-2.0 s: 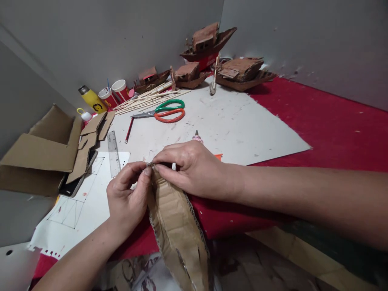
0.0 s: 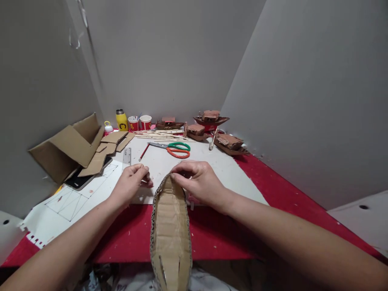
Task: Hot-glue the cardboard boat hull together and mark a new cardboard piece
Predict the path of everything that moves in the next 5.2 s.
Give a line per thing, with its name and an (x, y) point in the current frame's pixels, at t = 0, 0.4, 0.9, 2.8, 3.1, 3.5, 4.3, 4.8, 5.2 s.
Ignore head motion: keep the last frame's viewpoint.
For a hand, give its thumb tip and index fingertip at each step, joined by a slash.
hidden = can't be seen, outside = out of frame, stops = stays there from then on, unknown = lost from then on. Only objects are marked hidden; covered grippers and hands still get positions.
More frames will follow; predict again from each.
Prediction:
cardboard boat hull: (171, 232) (163, 232) (158, 227) (150, 222) (151, 223) stops
pink hot glue gun: (190, 200) (190, 200) (190, 200) (181, 187) (180, 188) (178, 191) (184, 194) (181, 204) (179, 209)
left hand: (153, 168)/(149, 178) (161, 168)/(175, 175) (163, 171)/(170, 175) (153, 173)/(157, 177) stops
right hand: (175, 173)/(171, 177) (172, 166)/(167, 171) (177, 161)/(169, 163) (181, 192)/(184, 194) (181, 193)/(182, 194) (181, 195)/(182, 198) (185, 198)/(185, 200) (185, 209)/(185, 210) (185, 213)/(185, 214)

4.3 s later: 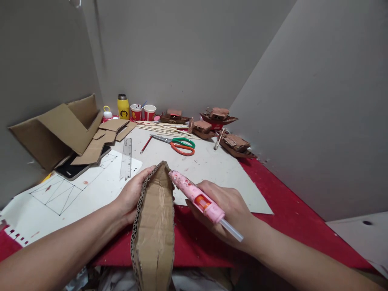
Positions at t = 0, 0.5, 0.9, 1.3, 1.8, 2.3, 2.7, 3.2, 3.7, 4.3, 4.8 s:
cardboard boat hull: (155, 226) (154, 228) (154, 229) (153, 228) (149, 229) (163, 235) (171, 241) (175, 238) (175, 240) (178, 247) (177, 252)
pink hot glue gun: (198, 198) (192, 209) (188, 213) (198, 216) (204, 187) (211, 188) (219, 189) stops
left hand: (159, 170)/(166, 176) (158, 169)/(166, 178) (158, 169)/(166, 177) (157, 167)/(163, 172) (155, 166)/(162, 173) (170, 171)/(172, 174) (170, 171)/(172, 179) (174, 181)/(170, 182) (169, 184)/(168, 188) (170, 186)/(162, 181) (167, 190)/(168, 189)
right hand: (196, 201)/(195, 203) (194, 212)/(193, 214) (193, 217)/(193, 218) (198, 217)/(200, 220) (208, 193)/(210, 186) (180, 178)/(179, 181) (185, 181)/(183, 184) (177, 182)/(171, 184) (177, 186)/(170, 191) (180, 189)/(171, 190) (181, 192)/(170, 193)

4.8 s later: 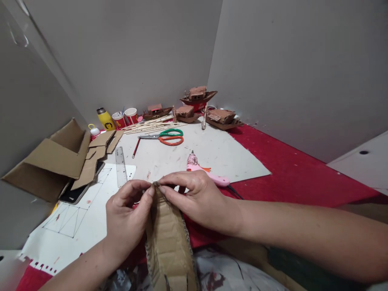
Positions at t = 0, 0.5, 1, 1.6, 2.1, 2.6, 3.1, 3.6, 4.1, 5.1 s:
cardboard boat hull: (169, 242) (171, 246) (172, 252) (171, 249) (166, 237) (163, 178) (142, 158) (144, 161) (155, 214) (160, 207)
left hand: (153, 190)/(153, 189) (153, 190)/(154, 190) (155, 198)/(159, 194) (155, 192)/(153, 189) (135, 173)/(131, 170) (124, 167)/(124, 167) (152, 184)/(134, 156) (131, 185)/(119, 154) (123, 193)/(130, 180) unknown
right hand: (163, 187)/(154, 192) (163, 190)/(156, 194) (166, 197)/(159, 194) (168, 197)/(160, 195) (171, 197)/(162, 196) (175, 158)/(175, 155) (166, 147)/(164, 146) (178, 171)/(170, 151) (179, 165)/(175, 165) (160, 184)/(157, 183)

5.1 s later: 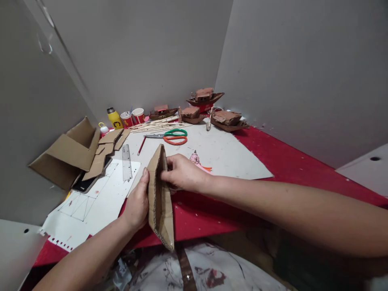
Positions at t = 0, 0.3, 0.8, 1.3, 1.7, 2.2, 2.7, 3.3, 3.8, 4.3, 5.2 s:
cardboard boat hull: (160, 198) (155, 192) (143, 179) (160, 166) (161, 169) (163, 166) (163, 169) (162, 172) (163, 173) (160, 179) (156, 177)
right hand: (162, 178)/(159, 177) (156, 171)/(156, 172) (155, 187)/(157, 192) (173, 158)/(169, 161) (169, 151)/(160, 150) (175, 151)/(168, 150) (167, 159)/(166, 161) (167, 159)/(168, 163) (160, 165)/(160, 166) (162, 169)/(164, 174) (167, 159)/(166, 162)

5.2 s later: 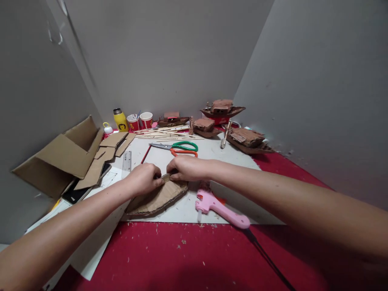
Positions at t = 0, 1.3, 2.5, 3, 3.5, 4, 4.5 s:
cardboard boat hull: (158, 197) (166, 189) (207, 182) (154, 206) (147, 219) (150, 222) (150, 223)
left hand: (163, 180)/(160, 184) (155, 180)/(156, 173) (134, 170)/(128, 191) (137, 178)/(136, 159) (143, 186)/(147, 178) (146, 187)/(151, 182) (144, 184)/(148, 179)
right hand: (173, 177)/(172, 179) (170, 176)/(165, 163) (177, 169)/(169, 170) (153, 183)/(148, 174) (152, 185)/(152, 173) (153, 187)/(150, 191) (152, 185)/(152, 194)

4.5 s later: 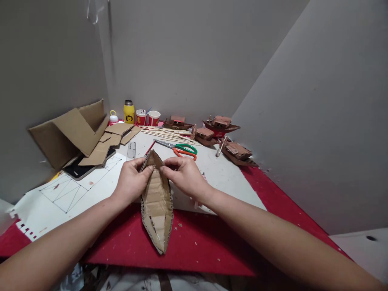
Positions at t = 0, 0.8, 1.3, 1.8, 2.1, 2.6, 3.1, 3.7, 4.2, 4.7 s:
cardboard boat hull: (156, 201) (158, 207) (150, 209) (154, 217) (150, 200) (144, 179) (154, 177) (161, 191) (164, 197) (166, 191)
left hand: (157, 167)/(159, 164) (157, 153)/(167, 163) (153, 152)/(166, 170) (159, 162)/(174, 176) (142, 150)/(161, 160) (130, 144)/(143, 149) (138, 144)/(148, 146) (154, 163)/(163, 164) (159, 177)/(166, 175) (160, 184)/(166, 166)
right hand: (163, 169)/(162, 177) (168, 158)/(167, 164) (166, 157)/(160, 161) (178, 129)/(156, 154) (177, 130)/(161, 136) (143, 184)/(140, 182) (168, 166)/(163, 164) (176, 171)/(166, 168) (171, 185)/(155, 176) (168, 180)/(155, 174)

